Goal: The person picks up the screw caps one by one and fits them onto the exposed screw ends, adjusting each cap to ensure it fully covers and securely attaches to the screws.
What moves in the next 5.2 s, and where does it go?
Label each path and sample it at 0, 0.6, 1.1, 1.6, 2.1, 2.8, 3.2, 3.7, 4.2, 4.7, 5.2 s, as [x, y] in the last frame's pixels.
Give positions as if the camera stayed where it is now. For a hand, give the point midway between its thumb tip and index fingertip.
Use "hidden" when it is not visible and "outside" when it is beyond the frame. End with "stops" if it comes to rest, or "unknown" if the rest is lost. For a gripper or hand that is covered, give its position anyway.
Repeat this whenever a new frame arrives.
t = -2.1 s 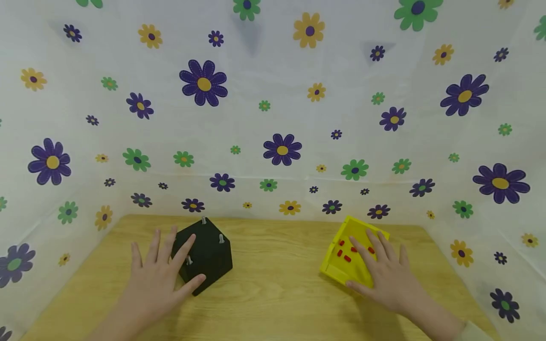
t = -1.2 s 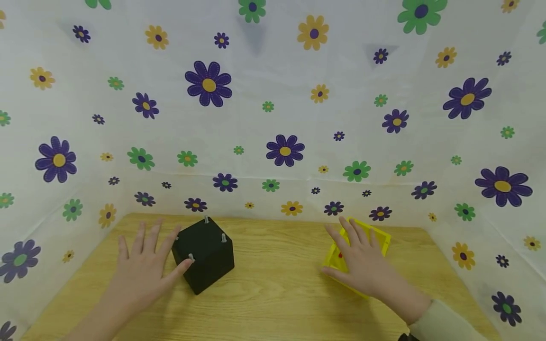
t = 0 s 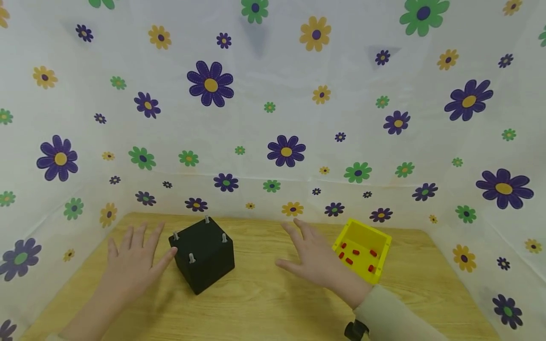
black box with four screws: [204, 255] [204, 255] [204, 255] [204, 255] [204, 255] [204, 256] [207, 256] [213, 257] [216, 259] [219, 260] [225, 261]
left hand: [170, 231] [170, 234] [171, 237] [173, 241] [174, 241] [175, 241] [181, 238] [187, 236] [190, 236] [195, 236] [202, 237]
right hand: [270, 237] [251, 234] [240, 237] [231, 238] [225, 242] [222, 246] [226, 245] [228, 240] [230, 241] [233, 245] [238, 248]

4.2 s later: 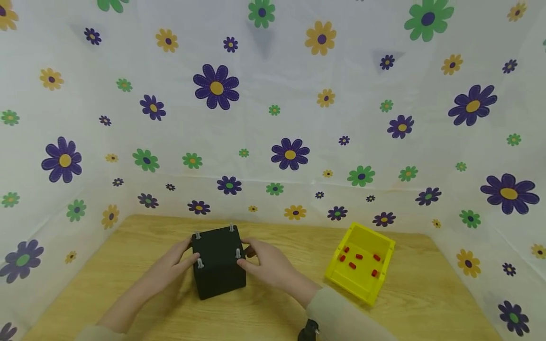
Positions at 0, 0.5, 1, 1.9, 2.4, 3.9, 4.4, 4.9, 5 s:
black box with four screws: [218, 261] [222, 263] [228, 264] [233, 269] [236, 271] stops
left hand: [193, 238] [198, 239] [205, 240] [212, 243] [214, 244] [219, 242] [221, 238] [230, 237] [232, 236]
right hand: [233, 244] [236, 247] [241, 251] [248, 258] [251, 260] [262, 262] [271, 273] [282, 277] [286, 275]

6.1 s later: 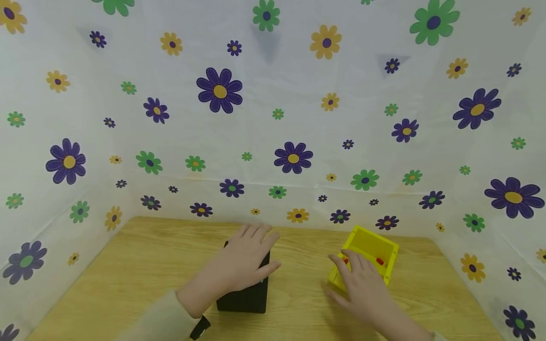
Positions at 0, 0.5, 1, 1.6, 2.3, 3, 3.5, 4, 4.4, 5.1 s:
yellow plastic bin holding red caps: [365, 264] [365, 264] [365, 264] [365, 264] [365, 264] [365, 268] [365, 268] [364, 268] [360, 268] [352, 271]
left hand: [272, 244] [286, 251] [297, 257] [313, 263] [324, 269] [333, 266] [334, 266] [332, 267] [329, 270] [320, 277]
right hand: [316, 267] [330, 262] [340, 261] [353, 263] [368, 265] [370, 265] [370, 267] [367, 267] [365, 267] [359, 268]

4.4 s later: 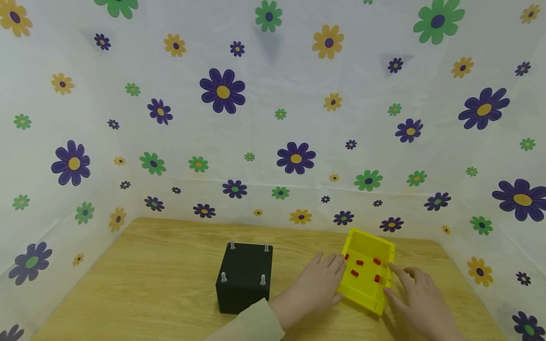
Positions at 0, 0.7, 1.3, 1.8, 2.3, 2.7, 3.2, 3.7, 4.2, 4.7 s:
yellow plastic bin holding red caps: [365, 271] [357, 274] [349, 276] [343, 279] [338, 281] [333, 284] [328, 287] [323, 290] stops
left hand: [333, 273] [324, 280] [317, 287] [312, 292] [309, 297] [303, 303] [301, 308] [296, 307] stops
right hand: [370, 270] [364, 270] [356, 272] [350, 274] [346, 276] [341, 279] [335, 282] [331, 284] stops

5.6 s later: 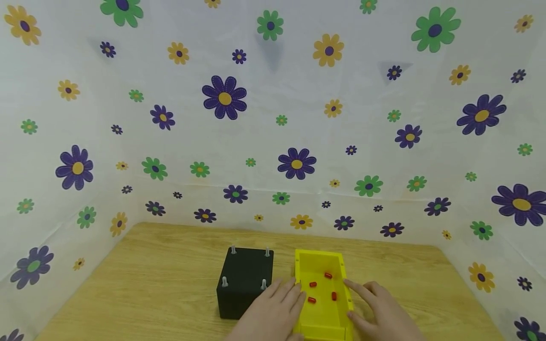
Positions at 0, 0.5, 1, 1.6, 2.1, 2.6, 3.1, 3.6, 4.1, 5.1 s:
left hand: [297, 308] [282, 269] [266, 248] [252, 242] [243, 237] [231, 232] [228, 241] [228, 246] stops

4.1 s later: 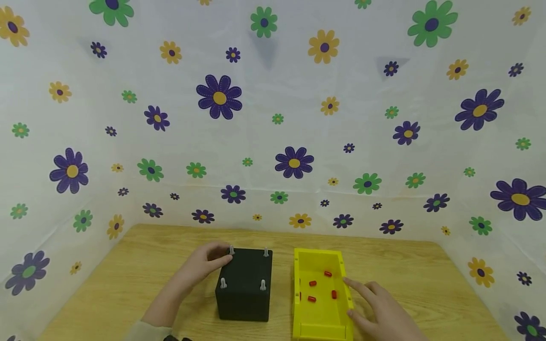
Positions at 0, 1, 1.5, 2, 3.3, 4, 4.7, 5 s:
right hand: [331, 289] [331, 289] [330, 288] [331, 286] [321, 278] [313, 277] [306, 280] [305, 282]

